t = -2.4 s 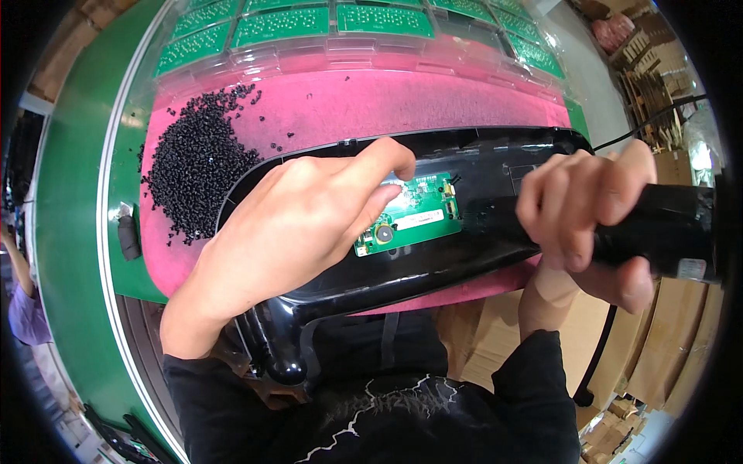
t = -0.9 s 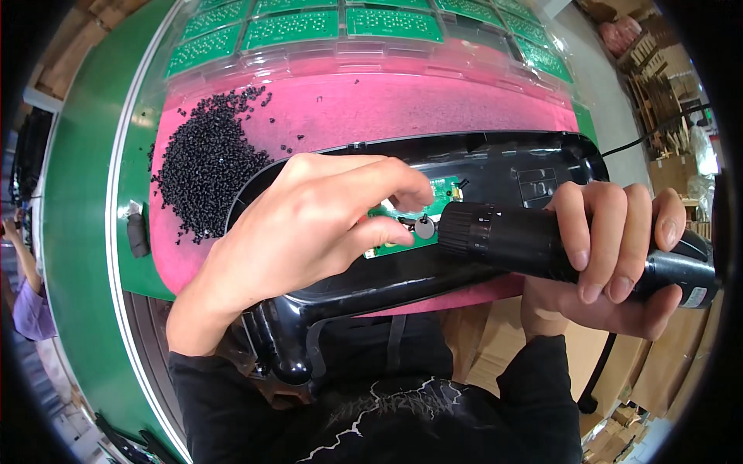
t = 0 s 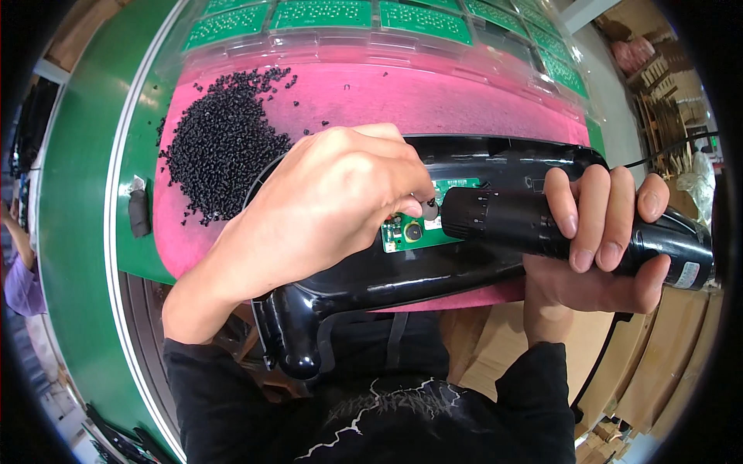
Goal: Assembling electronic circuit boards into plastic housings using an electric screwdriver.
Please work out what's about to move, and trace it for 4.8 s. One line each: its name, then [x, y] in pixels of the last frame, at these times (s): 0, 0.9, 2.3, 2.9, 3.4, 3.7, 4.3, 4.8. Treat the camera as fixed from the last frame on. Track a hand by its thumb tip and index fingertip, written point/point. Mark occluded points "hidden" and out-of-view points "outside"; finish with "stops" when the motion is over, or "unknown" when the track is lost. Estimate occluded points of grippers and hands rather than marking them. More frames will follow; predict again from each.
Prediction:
black electric screwdriver: [563, 230] [556, 219] [554, 204] [560, 208] [572, 225] [568, 246] [553, 268] [547, 100]
black plastic housing: [424, 238] [413, 241] [410, 244] [412, 242] [422, 246] [422, 246] [405, 236] [419, 245]
green circuit board: [427, 218] [423, 217] [420, 220] [416, 224] [423, 221] [423, 221] [414, 217] [429, 238]
left hand: [411, 205]/[421, 186] [399, 146]/[400, 129] [393, 149]/[394, 133] [399, 178]/[394, 157] [416, 202]/[427, 175] [405, 141]/[424, 112] [380, 154]/[380, 118] [354, 179]/[348, 164]
right hand: [662, 282]/[654, 214] [640, 270]/[619, 189] [621, 243]/[577, 126] [644, 266]/[589, 131] [681, 303]/[665, 189] [609, 313]/[570, 181] [504, 402]/[506, 239] [608, 129]/[591, 104]

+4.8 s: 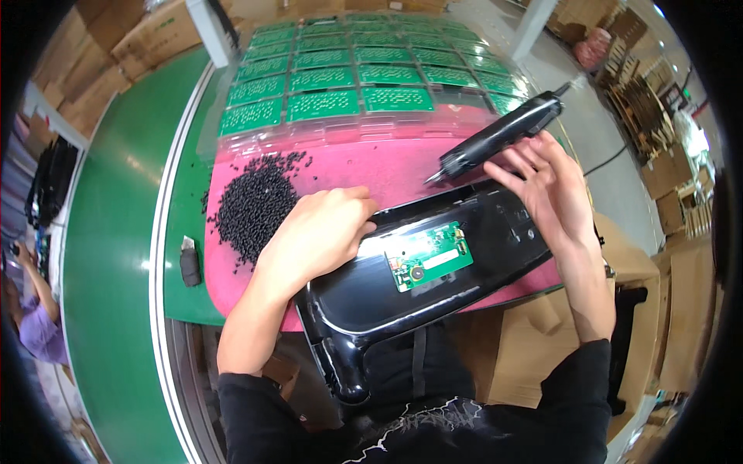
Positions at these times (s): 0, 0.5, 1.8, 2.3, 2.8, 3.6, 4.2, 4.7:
black electric screwdriver: [502, 136] [510, 160] stops
black plastic housing: [424, 264] [259, 86] [122, 375] stops
green circuit board: [430, 256] [234, 249] [128, 387] stops
black plastic housing: hidden [612, 348] [621, 346] [624, 365] [657, 343] [446, 254] stops
green circuit board: [448, 77] [448, 77] [448, 77] [448, 77] [448, 77] [462, 79] [498, 250] [478, 288]
left hand: [369, 226]/[364, 216] [174, 294]/[163, 281] [277, 294]/[238, 292] [465, 360]/[481, 355] [572, 379]/[608, 317] [322, 300]/[310, 258] [425, 266]/[476, 196] [433, 308]/[463, 250]
right hand: [543, 138]/[531, 125] [639, 285]/[656, 275] [591, 334]/[593, 334] [651, 349]/[649, 364] unknown

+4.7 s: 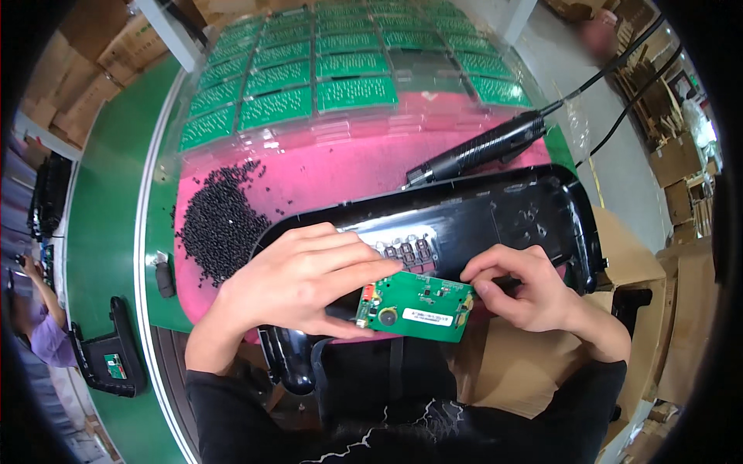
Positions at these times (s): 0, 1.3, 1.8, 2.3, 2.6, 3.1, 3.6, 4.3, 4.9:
black electric screwdriver: [476, 150] [476, 150] [476, 150] [476, 150] [476, 150] [476, 150] [480, 124] [480, 143] [475, 205]
green circuit board: [416, 306] [396, 256] [384, 252] stops
clear plastic tray of circuit boards: [346, 63] [346, 63] [346, 63] [329, 62] [311, 65] [306, 78] stops
left hand: [367, 323]/[396, 265] [359, 299]/[361, 235] [206, 142]/[181, 123] [151, 138]/[153, 133] [137, 138]/[137, 130] [177, 134]/[163, 136] [235, 184]/[228, 160] [250, 168]/[254, 156] [339, 228]/[347, 202]
right hand: [474, 300]/[467, 277] [450, 275]/[442, 222] [452, 273]/[447, 203] [452, 268]/[449, 202] [453, 268]/[449, 199] [497, 202]/[510, 140] [512, 84]/[534, 61] [515, 100]/[479, 67] [549, 207]/[543, 143]

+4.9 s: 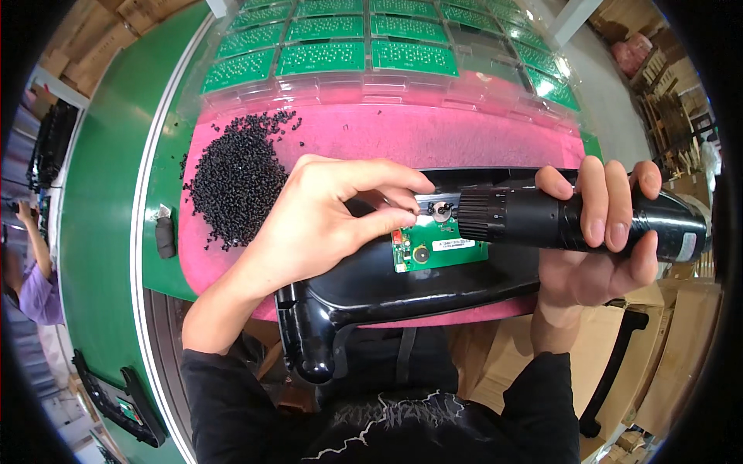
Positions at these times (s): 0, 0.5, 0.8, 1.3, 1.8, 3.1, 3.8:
black electric screwdriver: [575, 220] [564, 251] [567, 250] [590, 225] [586, 209] [550, 262] [544, 246]
left hand: [406, 215]/[421, 186] [416, 248]/[430, 222] [413, 226]/[417, 215] [413, 235]/[418, 225] [409, 259]/[412, 246] [420, 251]/[416, 241] [418, 201]/[408, 199]
right hand: [650, 248]/[649, 187] [628, 310]/[650, 234] [634, 311]/[650, 237] [626, 225]/[613, 176] [593, 206]/[581, 168] [624, 313]/[637, 252] [587, 287]/[592, 216]

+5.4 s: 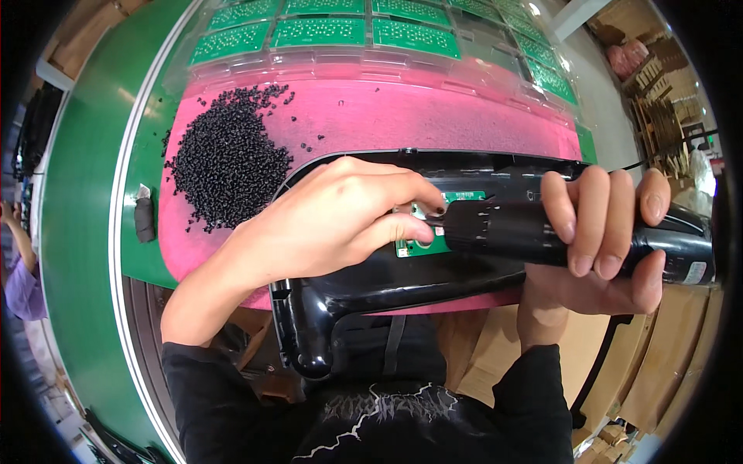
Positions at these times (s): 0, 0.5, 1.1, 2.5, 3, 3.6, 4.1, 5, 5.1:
black electric screwdriver: [569, 238] [575, 237] [562, 231] [610, 223] [605, 240] [559, 127] [529, 109] stops
black plastic housing: [439, 238] [436, 237] [423, 239] [447, 235] [447, 235] [445, 250] [498, 220] [94, 235] [58, 235]
green circuit board: [439, 225] [438, 222] [426, 222] [445, 223] [445, 223] [441, 239] [429, 229] [94, 252] [61, 250]
black plastic housing: hidden hidden hidden hidden hidden hidden [651, 378] [601, 345] [575, 338]
left hand: [424, 228]/[424, 205] [409, 168]/[399, 163] [410, 196]/[408, 181] [410, 243]/[424, 194] [404, 232]/[421, 202] [366, 188]/[363, 165] [316, 191]/[318, 166] [70, 266]/[74, 246] [53, 272]/[61, 249]
right hand: [656, 277]/[658, 213] [589, 263]/[581, 192] [516, 315]/[513, 213] [633, 241]/[622, 186] [605, 267]/[602, 210] [610, 134]/[593, 122] [675, 236]/[708, 242] [563, 341]/[566, 343] [563, 337]/[568, 340]

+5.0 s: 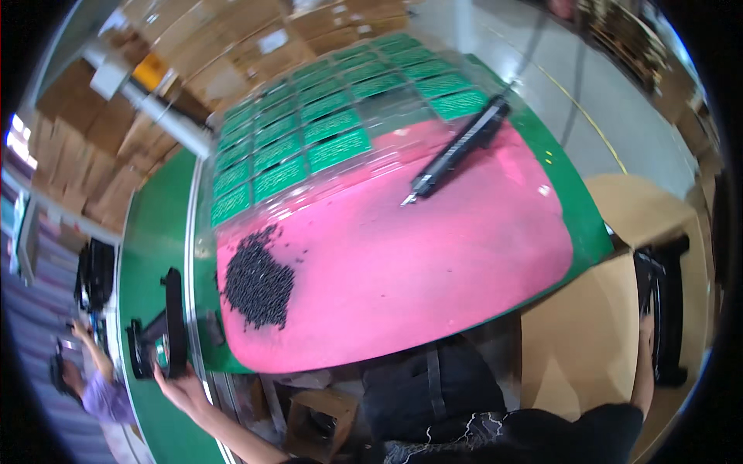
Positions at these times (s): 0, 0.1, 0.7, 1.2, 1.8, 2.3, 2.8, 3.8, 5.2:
black plastic housing: [160, 336] [126, 334] [152, 363] stops
green circuit board: [161, 350] [129, 347] [156, 372] stops
black plastic housing: [662, 307] [635, 317] [625, 233] [473, 265] [445, 270] [438, 272] stops
green circuit board: [339, 150] [339, 150] [339, 150] [339, 150] [367, 140] [411, 203] [442, 278] [427, 267] [421, 263]
left hand: [138, 360]/[141, 345] [122, 363]/[127, 347] [303, 333]/[261, 322] [417, 258]/[409, 222] [383, 247]/[378, 226] [392, 246]/[378, 200] [394, 312]/[410, 251] [392, 315]/[384, 265] [391, 310]/[383, 261]
right hand: [624, 327]/[628, 327] [623, 323]/[629, 323] [675, 238]/[670, 240] [544, 227]/[541, 222] [376, 127]/[363, 114] [446, 209]/[426, 196] [480, 258]/[475, 256] [470, 270]/[452, 231] [472, 268]/[449, 227]

